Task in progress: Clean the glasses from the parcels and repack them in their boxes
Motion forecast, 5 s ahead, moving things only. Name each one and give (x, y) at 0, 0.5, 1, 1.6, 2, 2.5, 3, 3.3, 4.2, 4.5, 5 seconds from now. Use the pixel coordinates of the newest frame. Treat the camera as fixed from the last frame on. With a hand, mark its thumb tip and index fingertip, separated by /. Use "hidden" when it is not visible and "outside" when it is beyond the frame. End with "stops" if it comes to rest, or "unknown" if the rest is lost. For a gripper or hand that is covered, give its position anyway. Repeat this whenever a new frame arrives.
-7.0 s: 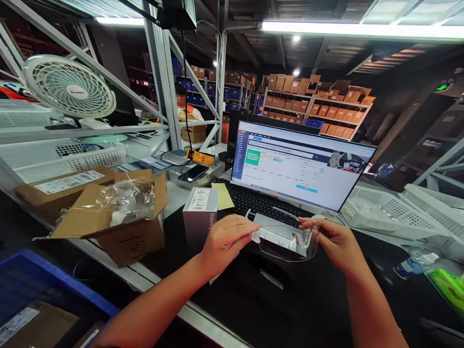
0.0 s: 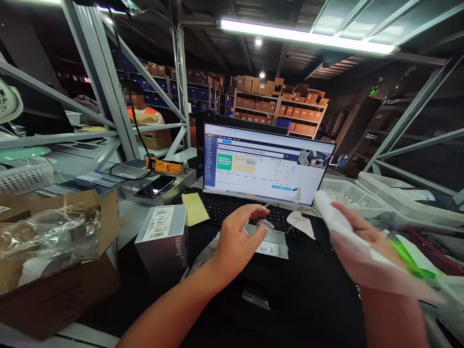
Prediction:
clear safety glasses: (270, 226) (276, 229) (283, 228) (283, 233) (283, 234) (280, 234) (256, 231) (268, 246) (280, 264) stops
white cleaning tissue: (359, 251) (284, 238) (292, 238) (303, 239) (312, 241) (305, 240) (352, 230) (308, 239) (302, 296) (300, 278) (308, 279)
left hand: (260, 223)/(268, 213) (266, 230)/(273, 220) (275, 237)/(288, 228) (277, 238)/(288, 225) (274, 238)/(290, 224) (270, 236)/(287, 221) (247, 224)/(261, 209) (262, 243)/(277, 229) (279, 254)/(284, 249) (278, 254)/(282, 250) (269, 248)/(277, 243)
right hand: (347, 229)/(334, 207) (277, 237)/(291, 213) unknown

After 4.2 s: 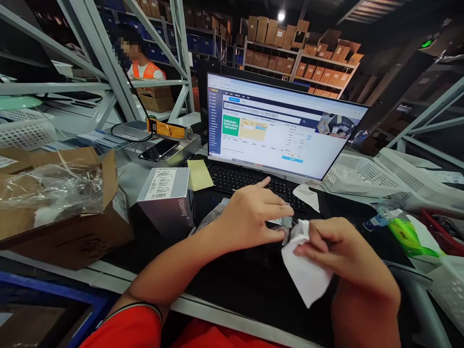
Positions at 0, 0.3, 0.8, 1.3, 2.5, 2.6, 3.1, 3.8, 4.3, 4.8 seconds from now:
clear safety glasses: (286, 233) (286, 233) (284, 231) (289, 242) (274, 221) (276, 225) stops
white cleaning tissue: (306, 264) (307, 248) (315, 250) (358, 196) (289, 235) (298, 246) (303, 250) (299, 242) (306, 248) (282, 235)
left hand: (285, 224)/(292, 219) (285, 223)/(290, 220) (276, 217)/(285, 213) (280, 226)/(290, 224) (276, 211)/(281, 207) (275, 213)/(281, 209) (275, 215)/(282, 211) (278, 213)/(281, 211) (277, 216)/(283, 213) (281, 211)/(280, 213)
right hand: (292, 244)/(327, 253) (300, 245)/(337, 257) (312, 248)/(339, 251) (365, 203)/(362, 193) (286, 238)/(311, 244) (292, 247)/(323, 250) (298, 251)/(330, 249) (290, 238)/(323, 245) (303, 250)/(336, 252) (284, 223)/(309, 236)

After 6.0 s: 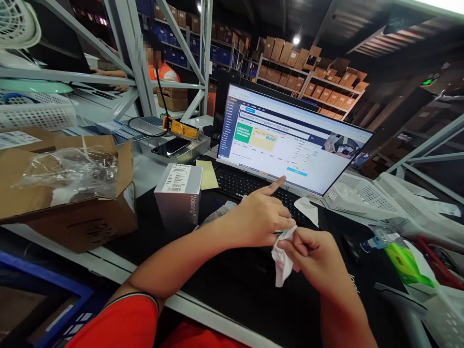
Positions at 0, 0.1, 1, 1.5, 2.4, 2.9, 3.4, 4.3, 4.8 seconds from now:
clear safety glasses: hidden hidden hidden (292, 205) (313, 219) (298, 204) (316, 216) (304, 212) (300, 205)
white cleaning tissue: (283, 255) (282, 250) (286, 242) (305, 222) (334, 226) (288, 225) (340, 230) (319, 225) (297, 219)
left hand: (286, 226)/(288, 226) (286, 226)/(288, 227) (287, 213)/(301, 210) (279, 226)/(296, 202) (284, 235)/(313, 229) (284, 218)/(301, 211) (281, 226)/(308, 229) (299, 225)/(307, 221) (292, 216)/(296, 213)
right hand: (284, 241)/(312, 256) (282, 244)/(311, 258) (291, 231)/(318, 251) (303, 217)/(322, 238) (337, 209)/(352, 225) (289, 225)/(301, 252) (341, 215)/(358, 231) (326, 213)/(326, 225) (299, 216)/(298, 233)

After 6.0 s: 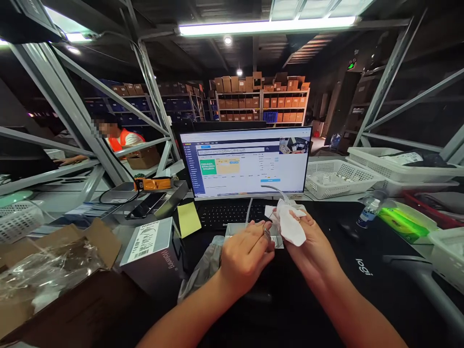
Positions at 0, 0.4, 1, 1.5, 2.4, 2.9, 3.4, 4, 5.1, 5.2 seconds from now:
clear safety glasses: (270, 224) (265, 214) (264, 225) (264, 248) (264, 262) (264, 258) (266, 242) (267, 244) (265, 252) (265, 252)
white cleaning tissue: (289, 222) (267, 233) (285, 223) (309, 229) (292, 267) (287, 262) (280, 257) (282, 264) (302, 222) (295, 225)
left hand: (268, 240)/(274, 236) (265, 239)/(267, 230) (258, 236)/(266, 233) (257, 253)/(261, 254) (261, 257)/(256, 259) (263, 254)/(260, 256) (265, 249)/(263, 251) (269, 257)/(267, 258) (258, 251)/(257, 252) (259, 252)/(258, 252)
right hand: (289, 210)/(288, 211) (271, 226)/(285, 251) (288, 210)/(288, 214) (310, 221)/(328, 227) (289, 270)/(315, 250) (280, 261)/(312, 252) (275, 254)/(301, 251) (275, 262)/(301, 259) (309, 210)/(321, 213) (304, 222)/(316, 219)

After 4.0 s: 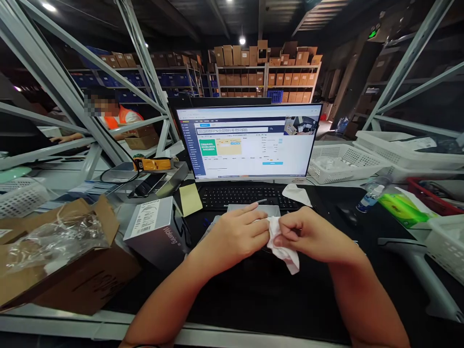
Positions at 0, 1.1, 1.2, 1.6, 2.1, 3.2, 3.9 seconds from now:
clear safety glasses: (267, 224) (265, 232) (265, 233) (266, 236) (268, 238) (266, 227) (265, 224)
white cleaning tissue: (281, 244) (305, 204) (297, 207) (289, 237) (288, 238) (326, 190) (335, 189)
left hand: (269, 237)/(267, 237) (259, 231)/(257, 232) (259, 232)/(258, 232) (261, 235)/(260, 236) (265, 234)/(263, 236) (260, 228)/(259, 230) (258, 226)/(258, 228)
right hand: (275, 242)/(301, 240) (314, 193)/(325, 196) (308, 204)/(320, 202) (289, 240)/(306, 234) (291, 242)/(309, 233) (329, 186)/(337, 177) (343, 190)/(342, 181)

